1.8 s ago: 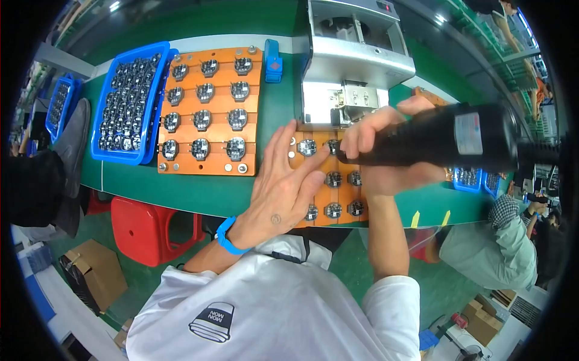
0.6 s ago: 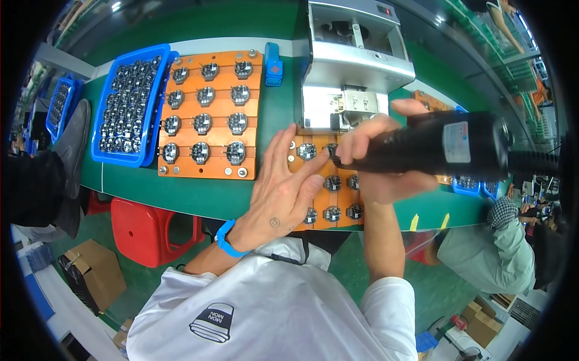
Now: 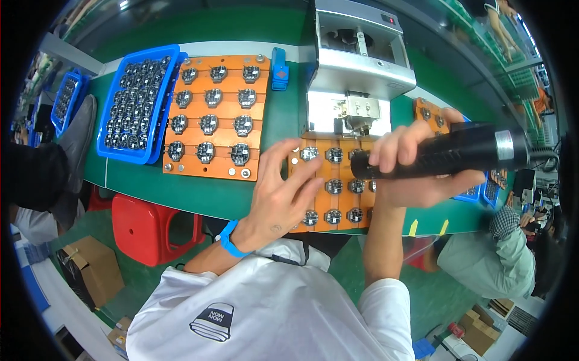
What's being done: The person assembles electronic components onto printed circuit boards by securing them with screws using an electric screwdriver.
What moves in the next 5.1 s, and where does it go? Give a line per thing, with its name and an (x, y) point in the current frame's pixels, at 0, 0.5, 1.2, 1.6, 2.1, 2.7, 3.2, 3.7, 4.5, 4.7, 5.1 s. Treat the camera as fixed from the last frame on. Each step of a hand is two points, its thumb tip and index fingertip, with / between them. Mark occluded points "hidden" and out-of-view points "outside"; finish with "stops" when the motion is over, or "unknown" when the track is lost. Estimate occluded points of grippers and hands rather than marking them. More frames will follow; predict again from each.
black electric screwdriver: (441, 154) (447, 155) (486, 119) (473, 113) (478, 129) (468, 112) (474, 121) (458, 109) (427, 134) (423, 138) (418, 154)
left hand: (316, 181)/(318, 160) (333, 170)/(331, 160) (326, 180)/(335, 160) (326, 186)/(327, 165) (317, 177)/(316, 158) unknown
right hand: (482, 191)/(444, 102) (494, 177)/(471, 106) (501, 171)/(467, 54) (481, 163)/(432, 44) (498, 189)/(463, 58) (490, 171)/(437, 53) (488, 179)/(447, 54) (472, 155)/(417, 60) (436, 175)/(396, 90) (423, 175)/(388, 94) (413, 195)/(377, 92)

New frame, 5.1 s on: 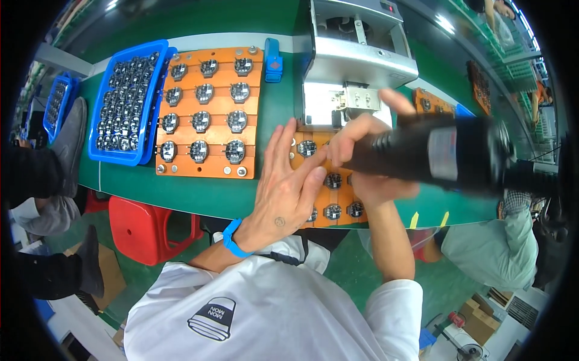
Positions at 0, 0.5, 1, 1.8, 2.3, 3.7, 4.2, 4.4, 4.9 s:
black electric screwdriver: (423, 152) (478, 125) (480, 109) (443, 156) (437, 178) (442, 180) (433, 211) (425, 223) (474, 127)
left hand: (317, 173)/(320, 152) (313, 175)/(314, 154) (310, 175)/(311, 160) (327, 196)/(325, 185) (326, 194)/(325, 184) (321, 190)/(323, 185) (320, 191)/(322, 186) (320, 190)/(322, 186) (322, 197)/(324, 181)
right hand: (419, 197)/(379, 84) (510, 189)/(489, 60) (494, 176)/(443, 35) (463, 194)/(418, 104) (446, 221)/(409, 125) (463, 226)/(422, 121) (429, 251)/(410, 159) (391, 231)/(395, 168) (508, 195)/(494, 64)

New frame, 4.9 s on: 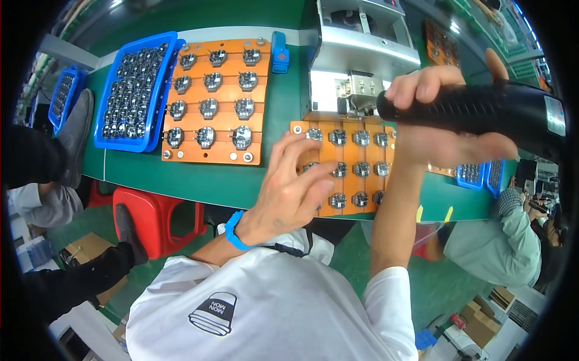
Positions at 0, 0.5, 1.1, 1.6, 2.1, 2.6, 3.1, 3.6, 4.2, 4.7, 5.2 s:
black electric screwdriver: (475, 110) (470, 91) (428, 157) (409, 168) (472, 119) (459, 154) (422, 166) (406, 203) (398, 187) (404, 200) (408, 198)
left hand: (328, 184)/(329, 169) (307, 202)/(311, 180) (305, 198)/(311, 179) (309, 199)/(311, 181) (308, 195)/(310, 181) (305, 194)/(308, 178) (302, 191)/(306, 176) (303, 194)/(305, 176) (287, 182)/(297, 167) (289, 184)/(299, 169) (291, 188)/(303, 171)
right hand: (512, 177)/(491, 50) (493, 174)/(439, 29) (452, 205)/(405, 93) (420, 212)/(373, 92) (507, 189)/(491, 60) (486, 210)/(447, 82) (445, 221)/(392, 110) (382, 235)/(365, 116) (377, 231)/(356, 118) (401, 258)/(381, 114) (404, 258)/(382, 131)

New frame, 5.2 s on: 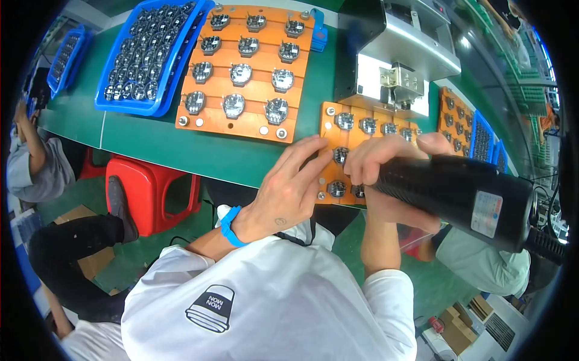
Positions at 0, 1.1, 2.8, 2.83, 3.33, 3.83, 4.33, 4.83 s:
black electric screwdriver: (448, 194) (421, 225) (509, 123) (509, 121) (505, 115) (459, 207) (455, 220) (462, 200)
left hand: (313, 172)/(329, 156) (330, 208)/(317, 189) (333, 206)/(324, 181) (334, 205)/(324, 179) (331, 193)/(326, 176) (330, 203)/(336, 193) stops
right hand: (434, 252)/(433, 127) (399, 198)/(364, 202) (520, 190)/(516, 73) (520, 186)/(511, 68) (521, 175)/(479, 50) (475, 252)/(466, 147) (431, 240)/(449, 166) (478, 241)/(475, 128)

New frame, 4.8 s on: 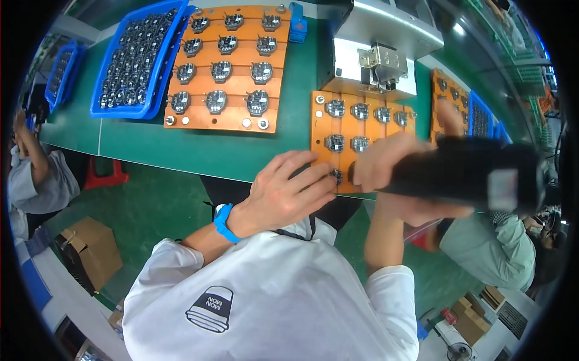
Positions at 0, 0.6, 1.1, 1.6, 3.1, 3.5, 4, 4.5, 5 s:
black electric screwdriver: (457, 175) (491, 76) (463, 196) (441, 204) (487, 94) (476, 200) (462, 198) (491, 162) (490, 74)
left hand: (327, 192)/(329, 180) (326, 192)/(328, 182) (326, 195)/(323, 175) (323, 193)/(323, 175) (326, 195)/(327, 176) (340, 205)/(349, 187) (335, 194)/(349, 185) (338, 194)/(350, 184) (339, 191)/(348, 184)
right hand: (480, 221)/(461, 95) (522, 148)/(492, 22) (488, 239)/(479, 116) (462, 253)/(456, 138) (522, 162)/(486, 37) (489, 243)/(486, 139) (469, 238)/(461, 149) (513, 211)/(503, 96) (521, 132)/(456, 43)

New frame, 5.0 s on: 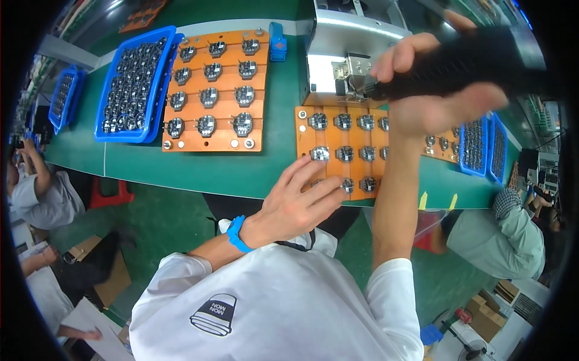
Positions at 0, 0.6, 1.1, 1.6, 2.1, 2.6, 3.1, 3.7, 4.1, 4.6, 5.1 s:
black electric screwdriver: (461, 65) (460, 65) (464, 53) (450, 207) (439, 221) (446, 214) (441, 205) (437, 222) (418, 205) (423, 207) (454, 226)
left hand: (330, 201)/(338, 194) (330, 204)/(339, 194) (330, 206)/(339, 194) (330, 204)/(335, 193) (328, 202)/(334, 194) (327, 205)/(330, 194) (330, 198)/(336, 186) (321, 198)/(335, 185) (326, 191)/(326, 184) outside outside
right hand: (503, 120)/(422, 41) (502, 121)/(415, 23) (485, 102)/(402, 28) (470, 254)/(448, 149) (445, 260)/(432, 165) (463, 254)/(461, 156) (454, 242)/(449, 154) (441, 245)/(432, 183) (425, 231)/(407, 166) (430, 233)/(422, 173) (466, 250)/(473, 194)

